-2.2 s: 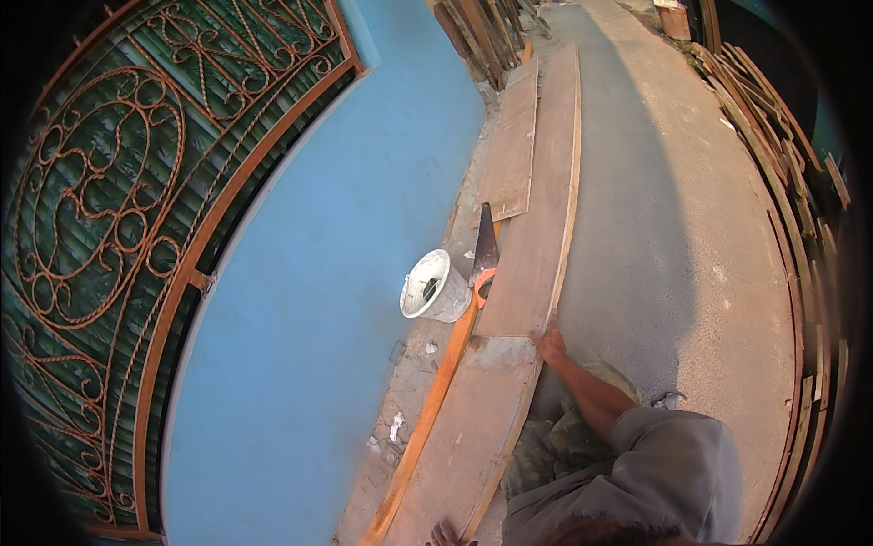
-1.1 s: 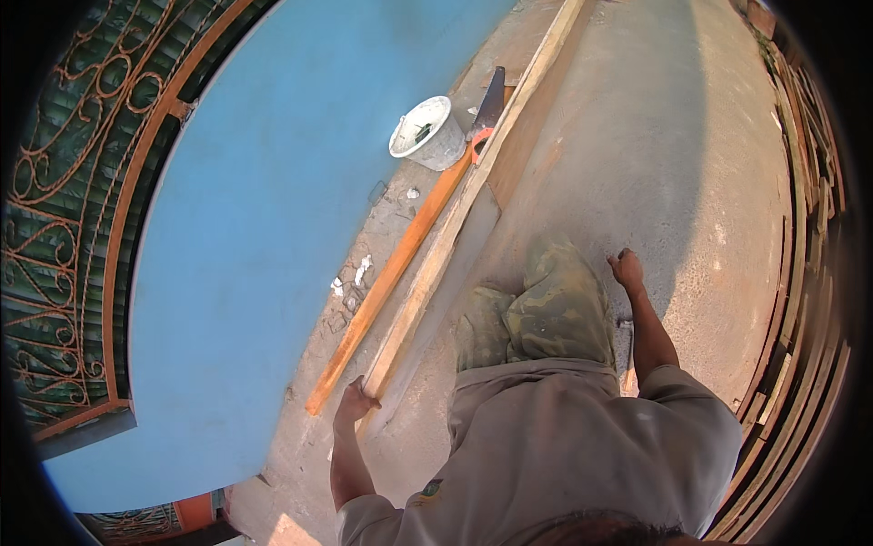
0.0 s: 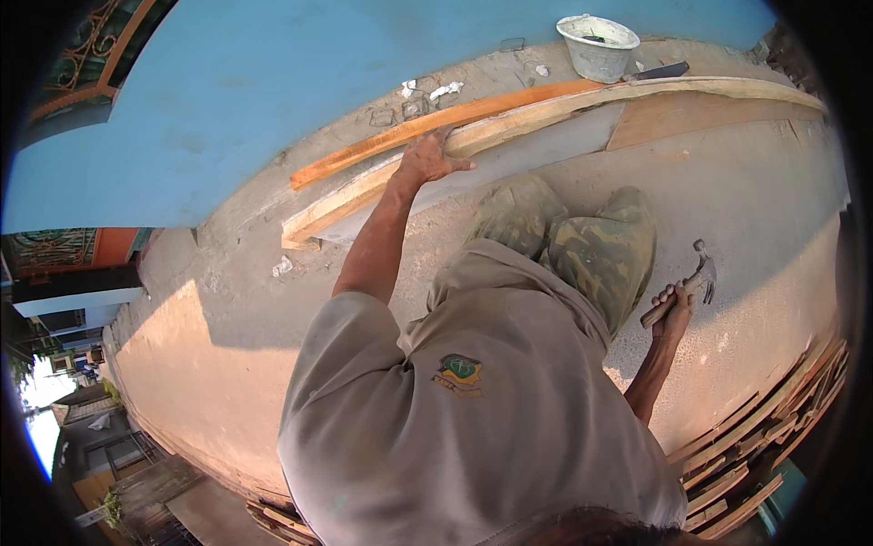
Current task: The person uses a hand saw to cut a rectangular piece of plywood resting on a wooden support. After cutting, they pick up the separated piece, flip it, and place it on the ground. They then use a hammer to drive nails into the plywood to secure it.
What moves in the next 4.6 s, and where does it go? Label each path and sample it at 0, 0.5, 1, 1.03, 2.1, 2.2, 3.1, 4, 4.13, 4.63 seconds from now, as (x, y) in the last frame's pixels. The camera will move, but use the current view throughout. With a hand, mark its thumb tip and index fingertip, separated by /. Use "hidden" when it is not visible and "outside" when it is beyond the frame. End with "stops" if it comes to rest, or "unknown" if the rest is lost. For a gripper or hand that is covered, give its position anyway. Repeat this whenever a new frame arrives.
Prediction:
long plywood panel with wooden edge strip: (628, 115) (639, 110) (648, 110) (648, 106) (643, 102) (646, 113) (630, 107) stops
claw hammer: (685, 287) (706, 165) (698, 147) (669, 128) (640, 135) (665, 158) (616, 165) (494, 175) (528, 181) (546, 198)
left hand: (476, 164)/(447, 130) (483, 156)/(444, 134) (481, 153)/(442, 138) (479, 154)/(441, 138) (474, 157)/(436, 139) (474, 157)/(437, 140) (478, 170)/(447, 160) (464, 136)/(452, 138) stops
right hand: (677, 282)/(675, 282) (703, 176)/(690, 173) (678, 150)/(668, 155) (667, 144)/(658, 151) (619, 148)/(607, 156) (629, 152)/(616, 156) (609, 200)/(602, 214) (513, 192)/(513, 202) (539, 189)/(535, 199) (595, 221)/(596, 217)

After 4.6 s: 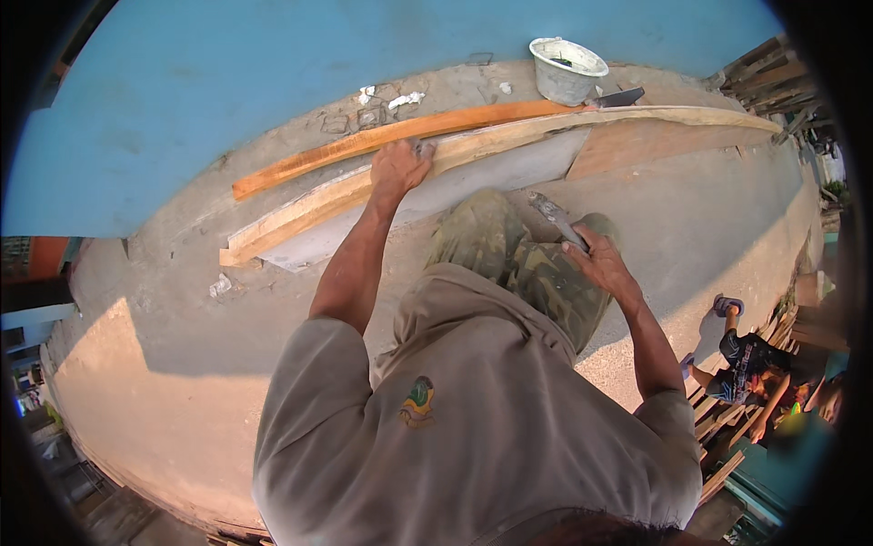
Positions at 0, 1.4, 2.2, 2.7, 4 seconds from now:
long plywood panel with wooden edge strip: (597, 136) (630, 143) (627, 145) (644, 156) (623, 158)
claw hammer: (565, 228) (595, 249) hidden hidden (640, 282)
left hand: (431, 144)/(415, 149) (434, 187)/(407, 163) (430, 184)/(432, 159) (452, 210)/(435, 172) (448, 223)/(433, 188)
right hand: (566, 241)/(566, 236) (586, 256)/(582, 263) (572, 320)/(577, 325) (571, 316)/(576, 322) (636, 271)/(634, 280)

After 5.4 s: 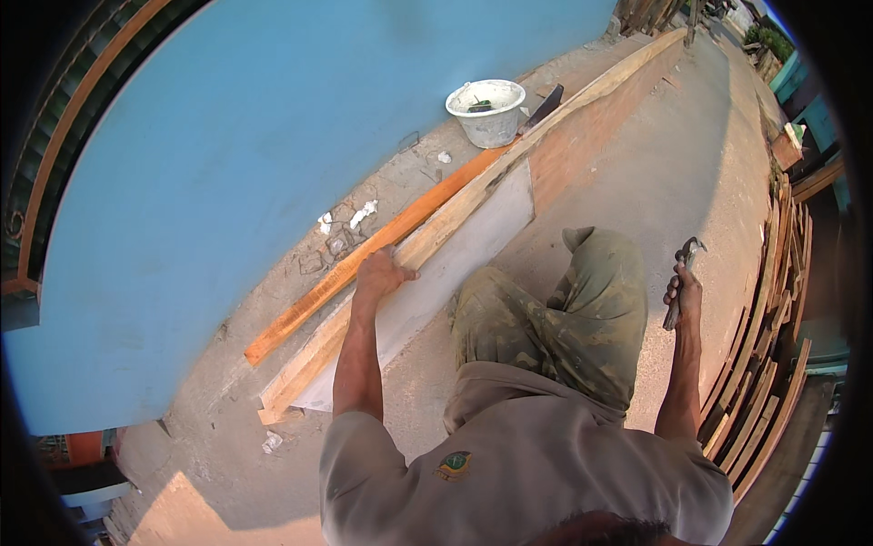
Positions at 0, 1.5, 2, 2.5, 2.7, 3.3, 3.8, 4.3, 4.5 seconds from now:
claw hammer: (681, 278) (599, 310) (603, 304) stops
left hand: (418, 278)/(395, 256) (443, 281)/(439, 267) (504, 375)/(464, 365) (554, 308)/(491, 285) (397, 178)/(351, 196) (503, 112)/(491, 121) (481, 152)/(471, 163) (484, 140)/(474, 158) (484, 136)/(474, 157)
right hand: (679, 263)/(675, 270) (619, 272)/(621, 271) unknown

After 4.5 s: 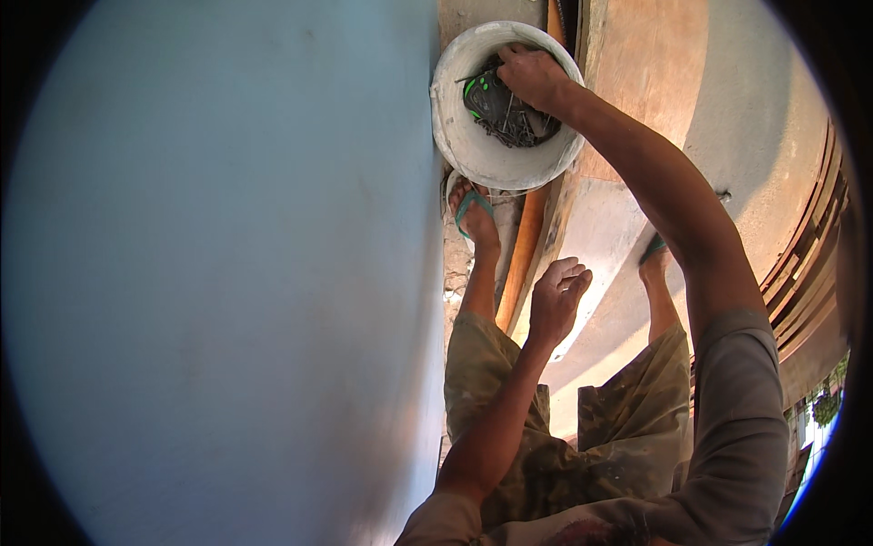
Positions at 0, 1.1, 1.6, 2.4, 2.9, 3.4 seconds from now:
left hand: (587, 274)/(577, 262) (564, 257)/(557, 249) (578, 265)/(577, 252) (515, 135)/(511, 126) (512, 129)/(507, 126) (481, 138)/(480, 138)
right hand: (515, 78)/(510, 74) (516, 134)/(516, 134) (583, 244)/(585, 249) (574, 325)/(567, 330) (577, 308)/(570, 314) (584, 300)/(578, 306)

